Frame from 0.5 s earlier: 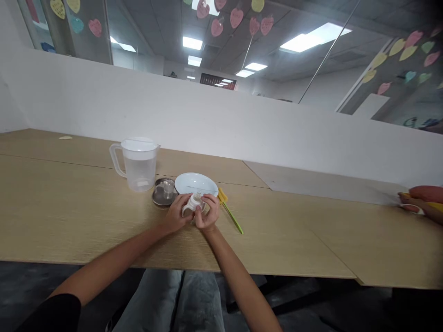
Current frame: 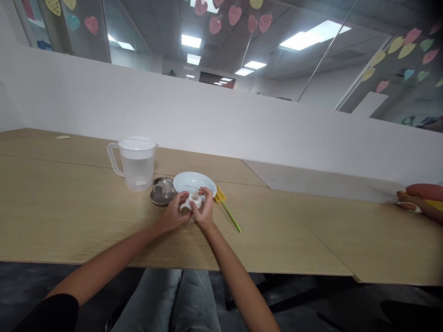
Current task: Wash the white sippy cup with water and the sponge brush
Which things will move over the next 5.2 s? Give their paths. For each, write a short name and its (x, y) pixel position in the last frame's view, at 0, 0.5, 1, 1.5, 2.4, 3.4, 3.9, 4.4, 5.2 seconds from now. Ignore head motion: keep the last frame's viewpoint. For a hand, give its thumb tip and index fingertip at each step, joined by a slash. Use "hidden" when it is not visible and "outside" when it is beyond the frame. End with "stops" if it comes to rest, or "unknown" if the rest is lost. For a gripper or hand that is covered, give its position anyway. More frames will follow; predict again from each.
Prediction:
clear plastic cap: (165, 189) (165, 189) (166, 189) (164, 189) (193, 195) stops
left hand: (192, 212)/(191, 193) (193, 212)/(188, 190) (173, 189)/(174, 183) (170, 191)/(168, 185) (185, 205)/(189, 198) (189, 203)/(191, 191) stops

